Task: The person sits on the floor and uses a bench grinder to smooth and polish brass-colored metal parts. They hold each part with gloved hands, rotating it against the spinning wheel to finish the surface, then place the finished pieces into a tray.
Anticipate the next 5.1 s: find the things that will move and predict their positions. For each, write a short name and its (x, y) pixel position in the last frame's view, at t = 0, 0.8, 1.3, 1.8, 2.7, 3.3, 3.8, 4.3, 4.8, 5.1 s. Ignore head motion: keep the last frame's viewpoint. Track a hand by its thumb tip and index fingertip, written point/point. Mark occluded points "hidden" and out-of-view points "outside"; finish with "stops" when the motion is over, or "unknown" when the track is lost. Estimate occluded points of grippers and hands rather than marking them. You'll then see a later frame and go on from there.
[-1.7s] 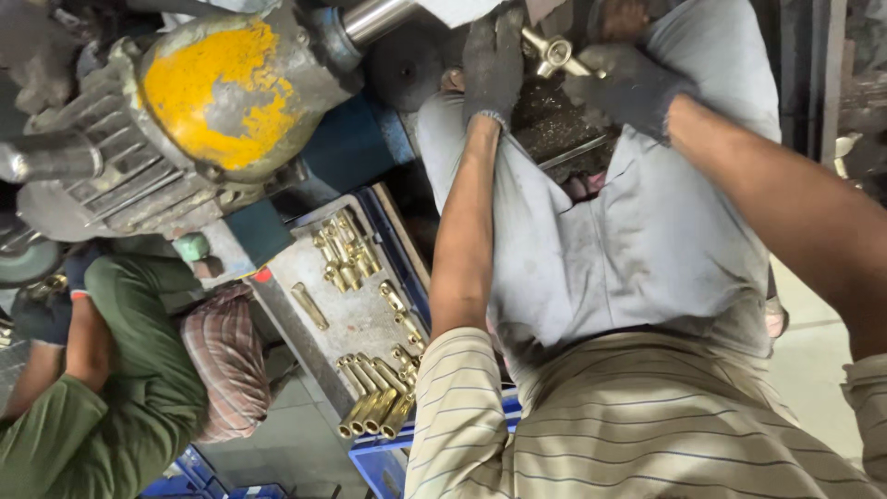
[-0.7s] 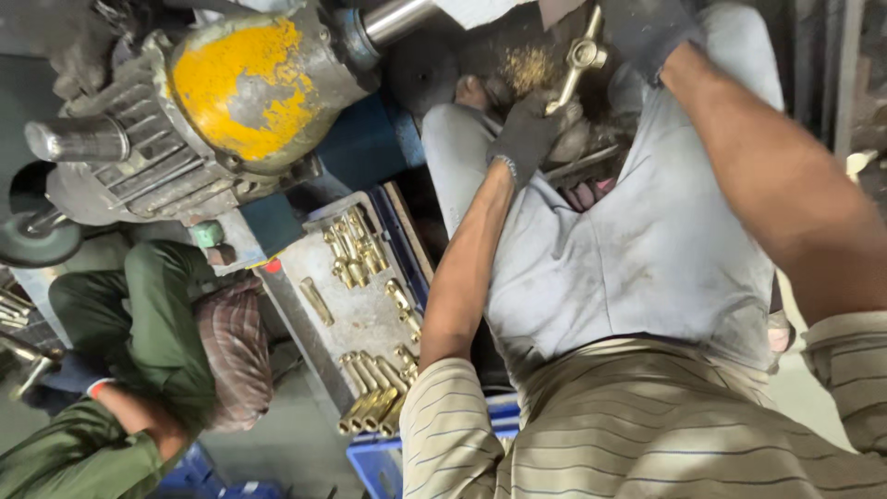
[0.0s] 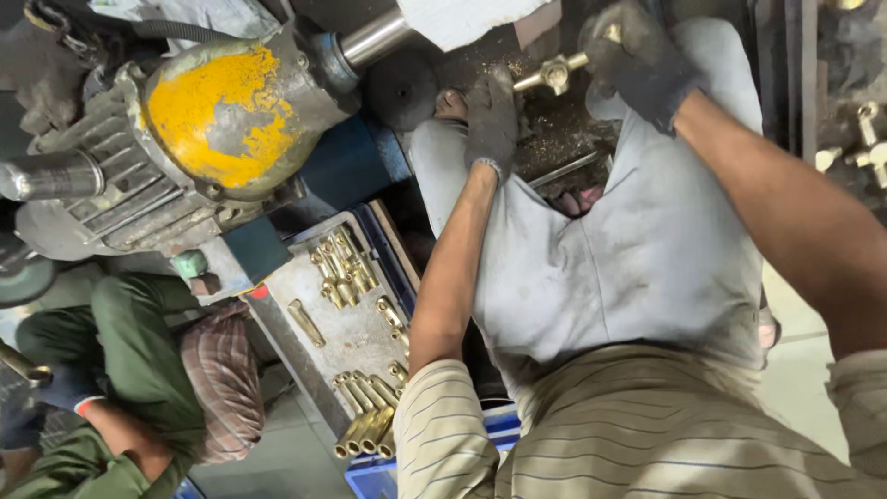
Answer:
brass cross-shaped faucet body: (556, 72) (567, 74) (574, 176) (549, 61) (566, 124) (575, 142) (554, 76) (540, 94) (557, 79) (569, 101)
left hand: (509, 95)/(502, 74) (514, 136)/(514, 108) (528, 136)/(530, 119) (489, 59)/(504, 70) (499, 150)/(492, 120) (513, 157)/(519, 131) (499, 70)/(509, 69) (477, 93)/(493, 81) (512, 68)/(518, 72) (536, 77)/(532, 81)
right hand: (592, 49)/(599, 42) (613, 29)/(585, 40) (612, 109)/(576, 127) (589, 29)/(586, 49) (653, 59)/(619, 74) (676, 77)/(633, 90) (585, 20)/(579, 36) (592, 43)/(592, 32) outside (862, 17)/(864, 1)

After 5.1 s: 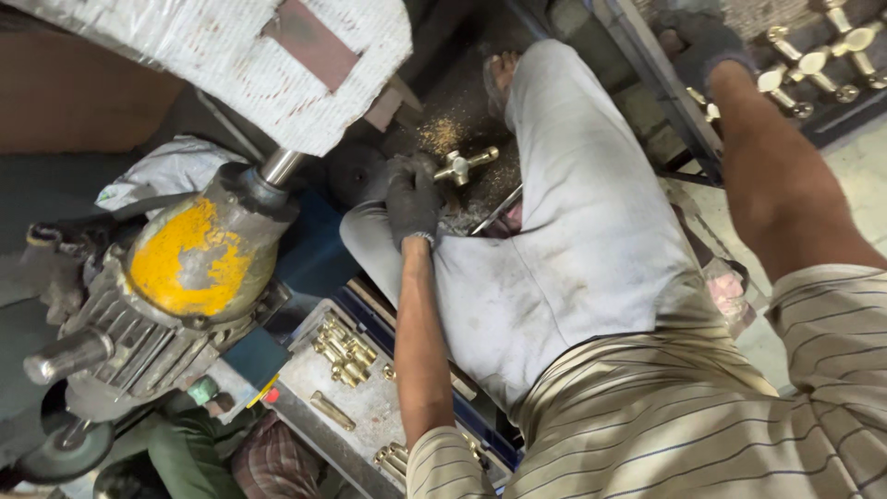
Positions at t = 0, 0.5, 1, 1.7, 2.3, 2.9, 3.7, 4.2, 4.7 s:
brass cross-shaped faucet body: (459, 168) (451, 185) (456, 192) (451, 190) (453, 191) (451, 183) (462, 182) (457, 122) (474, 124)
left hand: (424, 159)/(425, 163) (443, 171)/(428, 173) (448, 180)/(426, 175) (446, 179)/(426, 177) (444, 179)/(422, 175) (442, 173)/(427, 171) (412, 193)/(418, 181) (409, 145)/(435, 148) (407, 140)/(447, 146)
right hand: (667, 34)/(666, 21) (697, 24)/(722, 1) (481, 116)/(485, 99) (424, 152)/(445, 129) (532, 42)/(539, 44) (653, 5)/outside (497, 189)/(482, 151) (488, 116)/(500, 110) (500, 108)/(507, 102)

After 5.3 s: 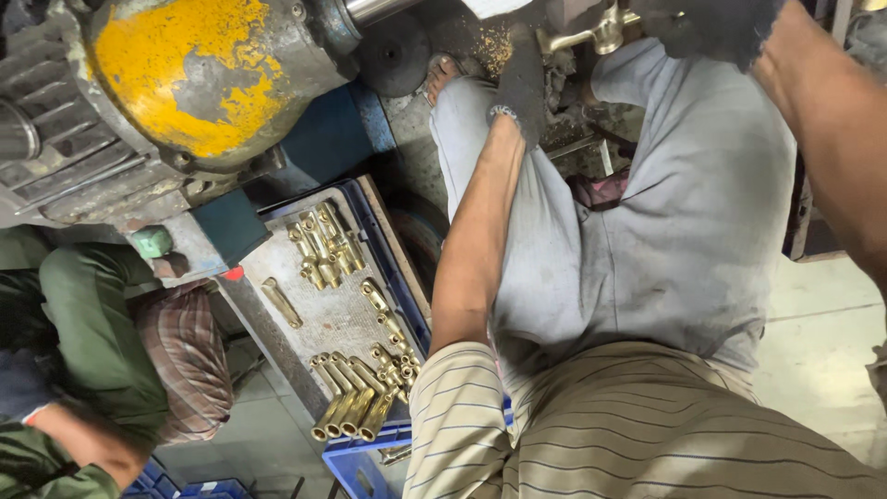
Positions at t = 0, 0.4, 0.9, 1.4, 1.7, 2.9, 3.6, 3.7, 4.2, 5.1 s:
brass cross-shaped faucet body: (607, 28) (614, 77) (641, 129) (617, 44) (622, 41) (626, 125) (631, 174) (638, 160) (609, 33) (616, 30)
left hand: (519, 24)/(563, 53) (521, 43)/(557, 76) (545, 80)/(577, 79) (549, 34)/(569, 56) (535, 25)/(576, 70) (550, 56)/(577, 54) (579, 75)/(610, 79) (563, 95)/(577, 76) (525, 39)/(547, 67) (526, 29)/(568, 66)
right hand: (663, 37)/(667, 34) (646, 107)/(655, 84) (662, 164)/(666, 145) (645, 47)/(655, 46) (666, 34)/(665, 33) (639, 174)/(647, 153) (621, 242)/(640, 220) (639, 223)/(658, 213) (650, 34)/(650, 27) (650, 44)/(657, 46)

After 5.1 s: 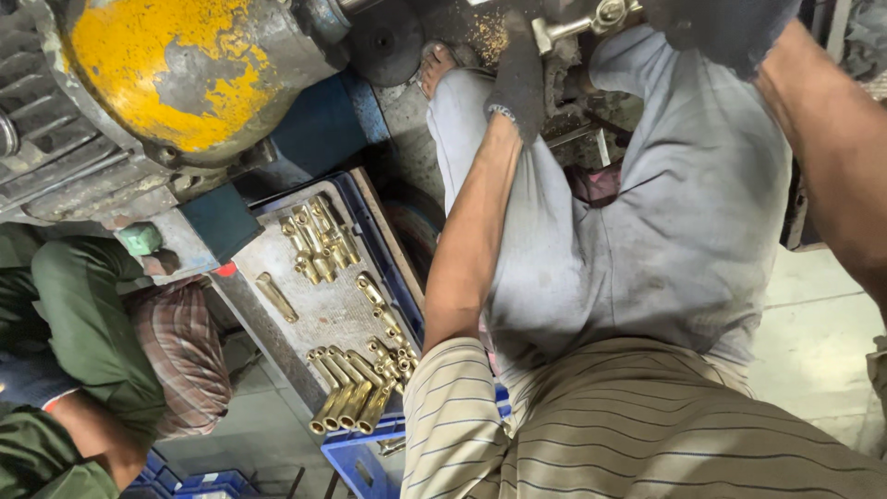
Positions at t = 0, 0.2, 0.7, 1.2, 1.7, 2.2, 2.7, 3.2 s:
brass cross-shaped faucet body: (608, 14) (603, 16) (609, 26) (621, 30) (618, 19) (607, 4) (651, 58) (632, 34)
left hand: (512, 16)/(558, 55) (518, 13)/(556, 46) (511, 15)/(555, 46) (539, 28)/(574, 50) (530, 23)/(561, 51) (523, 8)/(563, 47) (542, 44)/(556, 7) (538, 11)/(567, 18)
right hand: (646, 28)/(655, 30) (647, 22)/(659, 24) (649, 38)/(658, 26) (661, 38)/(669, 32) (668, 8)/(680, 28) (663, 7)/(681, 14) (690, 103)/(717, 82) (677, 44)/(689, 39)

